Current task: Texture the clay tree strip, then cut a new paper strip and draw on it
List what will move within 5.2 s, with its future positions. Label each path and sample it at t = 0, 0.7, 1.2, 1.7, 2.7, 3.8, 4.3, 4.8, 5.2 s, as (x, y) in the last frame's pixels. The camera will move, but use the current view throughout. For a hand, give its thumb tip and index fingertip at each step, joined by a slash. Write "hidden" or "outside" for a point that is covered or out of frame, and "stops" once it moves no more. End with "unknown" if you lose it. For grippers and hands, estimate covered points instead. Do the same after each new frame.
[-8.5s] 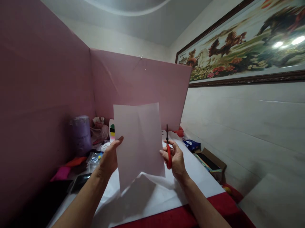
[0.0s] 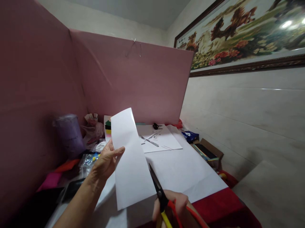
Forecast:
folded white paper sheet: (131, 158) (132, 159) (131, 157) (131, 157) (132, 158) (133, 156) (133, 153) stops
red and yellow scissors: (163, 201) hidden hidden (163, 197) (161, 195) hidden hidden (157, 190) (157, 190)
left hand: (127, 147)/(124, 131) (129, 148)/(125, 131) (128, 147)/(124, 134) (128, 147)/(124, 131) (129, 147)/(124, 131) (130, 147)/(124, 131) (133, 150)/(132, 142) (132, 149)/(130, 141) (133, 148)/(129, 140)

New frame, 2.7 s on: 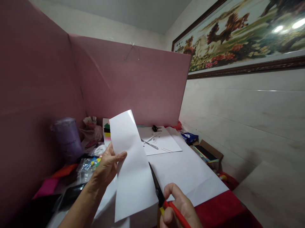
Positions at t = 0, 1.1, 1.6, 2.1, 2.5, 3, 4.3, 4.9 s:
folded white paper sheet: (132, 162) (132, 160) (133, 156) (133, 156) (132, 156) (132, 156) (132, 156) (133, 157)
red and yellow scissors: (162, 200) hidden hidden (157, 196) (158, 195) stops
left hand: (128, 151)/(123, 134) (129, 151)/(123, 134) (133, 153)/(131, 145) (132, 152)/(130, 144) (132, 152)/(129, 143) (132, 152)/(129, 142) (132, 153)/(129, 143) (133, 153)/(131, 143)

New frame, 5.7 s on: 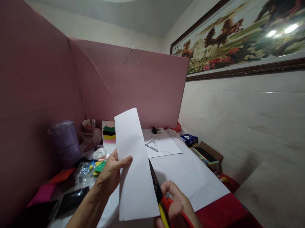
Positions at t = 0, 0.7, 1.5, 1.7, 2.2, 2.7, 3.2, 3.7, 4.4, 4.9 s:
folded white paper sheet: (134, 161) (131, 161) (133, 162) (133, 161) (132, 163) (131, 170) stops
red and yellow scissors: (160, 198) (156, 187) (157, 183) (157, 183) (157, 184) (159, 197) (158, 194) stops
left hand: (134, 158)/(131, 144) (132, 155)/(129, 143) (134, 156)/(130, 144) (134, 155)/(129, 143) (130, 153)/(127, 146) (129, 154)/(126, 147) (130, 154)/(127, 148) (131, 154)/(128, 147) stops
right hand: (171, 196)/(162, 200) (159, 181)/(156, 186) (170, 171)/(156, 182) (164, 173)/(155, 183) (157, 181)/(160, 183) (162, 199)/(160, 194) (173, 195)/(159, 195) (164, 193)/(158, 190) (176, 188)/(156, 191) (162, 187)/(155, 188)

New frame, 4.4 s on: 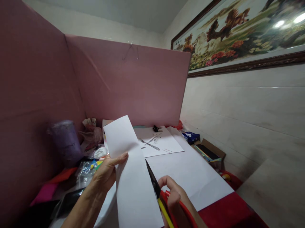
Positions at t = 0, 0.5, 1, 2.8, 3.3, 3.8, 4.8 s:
red and yellow scissors: (159, 193) (159, 193) (159, 198) (157, 200) (157, 199) (158, 197) (157, 195)
left hand: (131, 154)/(128, 148) (131, 155)/(129, 148) (124, 148)/(124, 148) (128, 152)/(127, 144) (121, 174)/(123, 164) unknown
right hand: (177, 190)/(157, 191) (162, 188)/(156, 187) (160, 201)/(158, 194) (168, 209)/(157, 200) (162, 205)/(156, 197) (167, 201)/(157, 197) (169, 196)/(158, 197)

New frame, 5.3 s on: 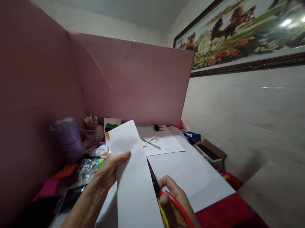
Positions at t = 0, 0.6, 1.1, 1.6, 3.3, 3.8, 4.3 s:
red and yellow scissors: (159, 193) (158, 192) (159, 193) (157, 190) (157, 189) (158, 197) (159, 199)
left hand: (133, 153)/(131, 146) (133, 153)/(131, 147) (134, 153)/(131, 148) (133, 153)/(130, 146) (133, 156)/(133, 148) (126, 147)/(123, 146) (130, 151)/(126, 147)
right hand: (163, 189)/(158, 191) (174, 193)/(158, 193) (159, 193)/(158, 191) (171, 188)/(157, 191) (155, 186)/(160, 187) (157, 201)/(158, 196) (161, 205)/(158, 198)

